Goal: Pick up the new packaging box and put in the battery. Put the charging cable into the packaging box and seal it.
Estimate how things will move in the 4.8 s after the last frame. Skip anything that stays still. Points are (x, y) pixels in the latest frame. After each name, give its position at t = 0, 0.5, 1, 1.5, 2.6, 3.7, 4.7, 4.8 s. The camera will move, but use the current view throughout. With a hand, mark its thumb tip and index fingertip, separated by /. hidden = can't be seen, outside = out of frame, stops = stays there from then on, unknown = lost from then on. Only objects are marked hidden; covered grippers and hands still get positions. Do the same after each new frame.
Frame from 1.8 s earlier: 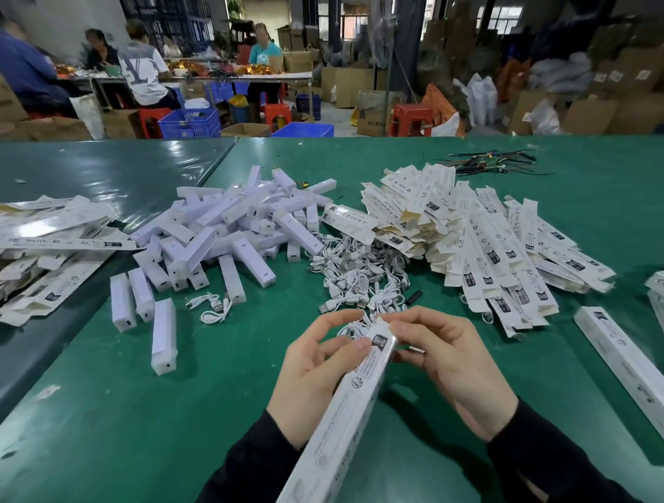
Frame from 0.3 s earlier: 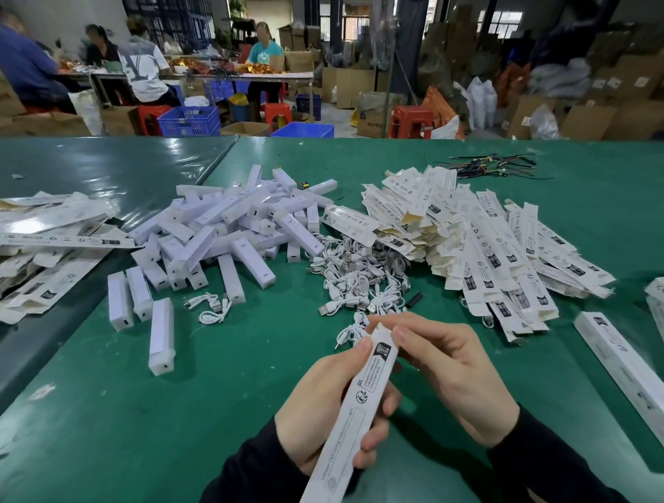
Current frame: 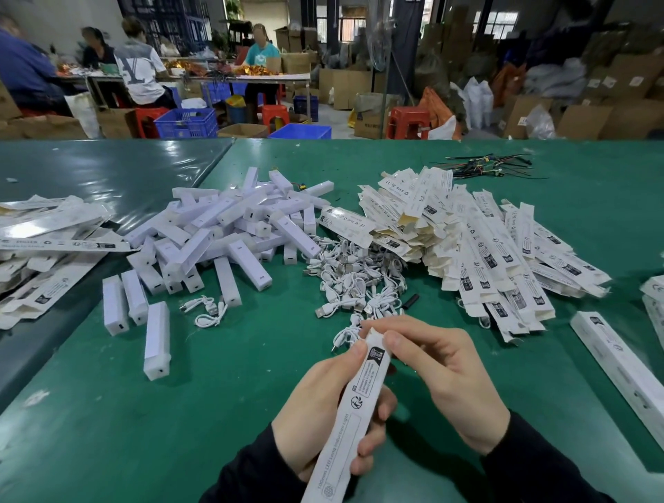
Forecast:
long white printed packaging box: (349, 420) (348, 423) (346, 428) (355, 408) (346, 426) (328, 429) (333, 402) (302, 347)
left hand: (375, 341)/(398, 376) (376, 348)/(411, 386) (374, 346)/(401, 398) (318, 316)/(337, 307) (379, 370)/(380, 323) (374, 364)/(376, 343) (269, 303)/(285, 288) (219, 298)/(224, 291)
right hand: (386, 338)/(364, 331) (387, 340)/(362, 341) (379, 342)/(356, 337) (328, 404)/(332, 339) (387, 329)/(374, 343) (375, 353)/(351, 346) (391, 325)/(377, 314) (360, 340)/(349, 330)

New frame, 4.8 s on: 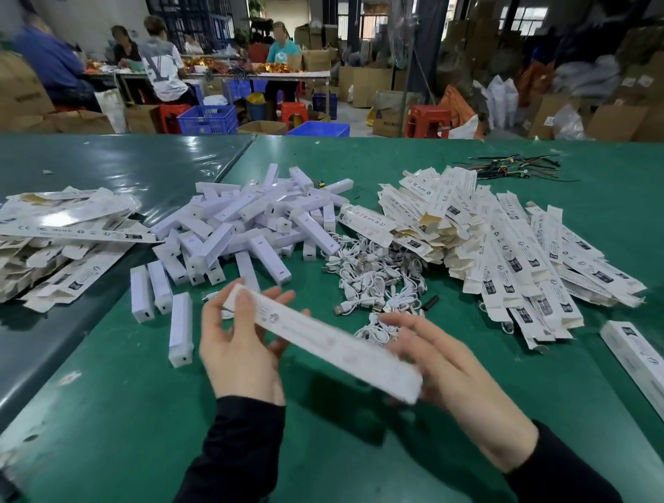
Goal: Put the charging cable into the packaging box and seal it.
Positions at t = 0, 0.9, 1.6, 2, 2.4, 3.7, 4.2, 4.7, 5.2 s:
long white printed packaging box: (324, 343) (265, 283) (371, 342) (372, 373) (390, 392) (367, 408) (358, 402) (333, 402) (336, 402)
white rectangular battery bar: (270, 258) hidden (437, 279) (457, 280) (462, 281) (431, 295) hidden hidden hidden
coiled white charging cable: hidden hidden hidden hidden hidden hidden hidden (433, 341) (445, 314)
left hand: (245, 291)/(250, 284) (277, 286)/(300, 301) (373, 354)/(401, 340) (409, 362)/(407, 340) (411, 378)/(411, 307) (413, 377)/(414, 342) (406, 368)/(399, 329) (354, 320)/(361, 330) (363, 329)/(364, 327)
right hand: (384, 339)/(372, 329) (278, 281)/(274, 286) (468, 278)/(439, 278) (459, 286)/(423, 283) (437, 290)/(427, 275) (434, 295)/(424, 269) (407, 305)/(378, 333) (423, 345)/(432, 324) (437, 321)/(429, 306)

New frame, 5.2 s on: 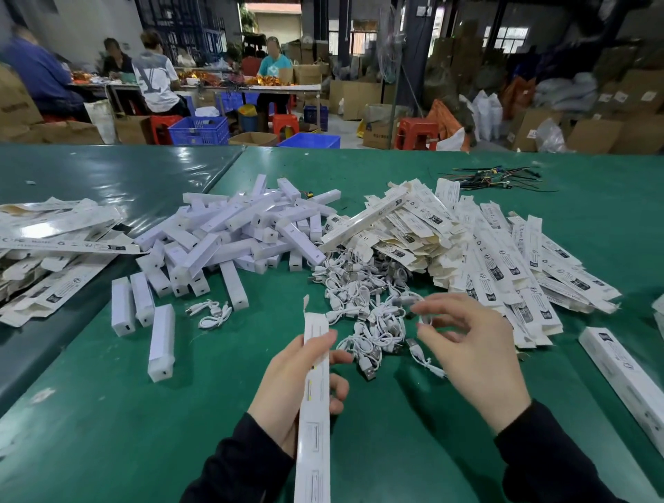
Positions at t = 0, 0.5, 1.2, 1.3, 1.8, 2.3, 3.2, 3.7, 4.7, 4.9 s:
long white printed packaging box: (313, 415) (316, 406) (315, 410) (313, 410) (336, 416) (334, 423) (344, 426) (339, 422) (343, 437) (342, 438)
coiled white charging cable: (423, 324) (358, 352) (365, 370) (369, 360) (378, 325) (377, 337) hidden hidden hidden hidden
left hand: (341, 340)/(344, 338) (353, 358)/(335, 317) (369, 384)/(344, 328) (367, 368)/(344, 328) (378, 375)/(393, 360) (376, 379)/(353, 332) (381, 366)/(363, 346) (361, 356)/(360, 342) (374, 366)/(352, 346) (374, 367)/(352, 347)
right hand: (416, 331)/(407, 316) (357, 363)/(344, 350) (362, 353)/(340, 370) (370, 349)/(350, 357) (382, 335)/(370, 310) (376, 334)/(368, 315) (365, 333)/(356, 344) (364, 343)/(351, 343) (365, 342)/(354, 344) (366, 344)/(356, 349)

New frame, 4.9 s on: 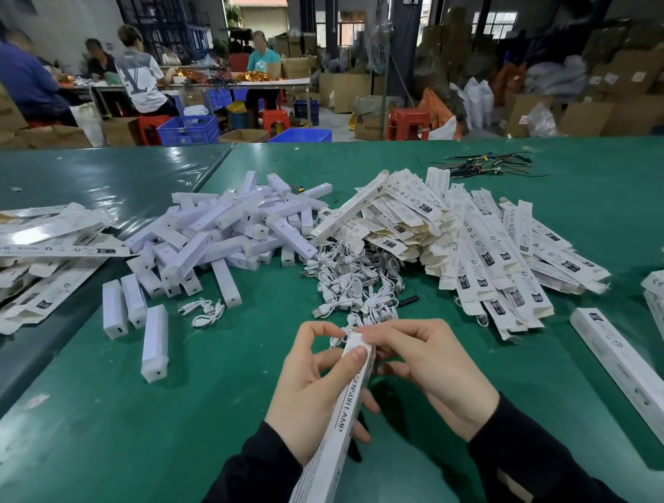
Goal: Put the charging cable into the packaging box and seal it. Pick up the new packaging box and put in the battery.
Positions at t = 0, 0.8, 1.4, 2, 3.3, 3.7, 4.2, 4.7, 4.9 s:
long white printed packaging box: (335, 427) (349, 413) (639, 368) (634, 400) (603, 371) stops
long white printed packaging box: hidden hidden hidden hidden (477, 236) (421, 250) (303, 351) (351, 396) (349, 391)
left hand: (368, 356)/(346, 338) (384, 378)/(360, 309) (331, 330)/(338, 323) (321, 329)/(333, 329) (299, 328)/(309, 330) (338, 325)/(337, 310) (314, 336)/(327, 300) (393, 398)/(389, 378) (389, 358)/(382, 367)
right hand: (360, 334)/(349, 340) (362, 320)/(362, 326) (651, 316)/(625, 295) (551, 330)/(562, 330) (503, 260)/(501, 239) (450, 283)/(445, 256) (340, 362)/(328, 357) (340, 351)/(353, 311) (367, 341)/(376, 293)

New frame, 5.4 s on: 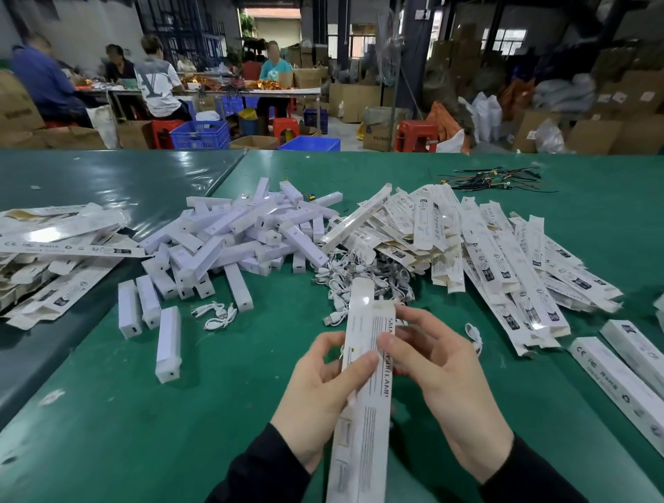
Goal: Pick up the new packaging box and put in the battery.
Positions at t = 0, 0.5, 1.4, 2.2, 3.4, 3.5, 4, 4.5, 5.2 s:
long white printed packaging box: (363, 399) (362, 400) (403, 422) (393, 430) (386, 434) (386, 435) (378, 434) (374, 435) (354, 434)
left hand: (388, 363)/(370, 338) (396, 398)/(371, 306) (430, 426)/(383, 332) (410, 412)/(397, 349) (396, 417)/(373, 349) (397, 421)/(373, 352) (392, 411)/(373, 350) (392, 413)/(376, 354) (379, 399)/(378, 352)
right hand: (378, 340)/(377, 310) (370, 348)/(374, 316) (394, 336)/(392, 335) (391, 335)/(380, 347) (384, 343)/(363, 338) (383, 340)/(363, 339) (382, 337)/(359, 340) (385, 344)/(363, 347) (369, 345)/(352, 356)

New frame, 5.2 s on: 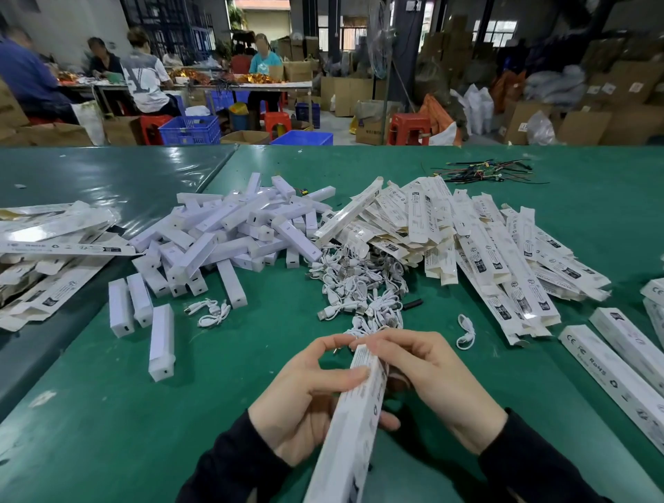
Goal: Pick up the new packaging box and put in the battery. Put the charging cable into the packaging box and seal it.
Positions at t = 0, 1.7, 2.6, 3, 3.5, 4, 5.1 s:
long white printed packaging box: (350, 427) (302, 383) (335, 420) (329, 431) (340, 472) (352, 460) (319, 418)
white rectangular battery bar: (162, 342) (349, 303) (467, 296) (434, 341) (453, 412) (434, 381) hidden
left hand: (374, 392)/(372, 346) (295, 297)/(349, 326) (365, 388)/(384, 332) (374, 400)/(377, 354) (394, 456)/(401, 406) (404, 394)/(400, 389) (326, 321)/(331, 326)
right hand: (364, 339)/(347, 350) (349, 320)/(360, 284) (504, 251)/(460, 251) (405, 326)/(395, 303) (416, 396)/(401, 399) (403, 302)/(413, 317) (413, 369)/(413, 344)

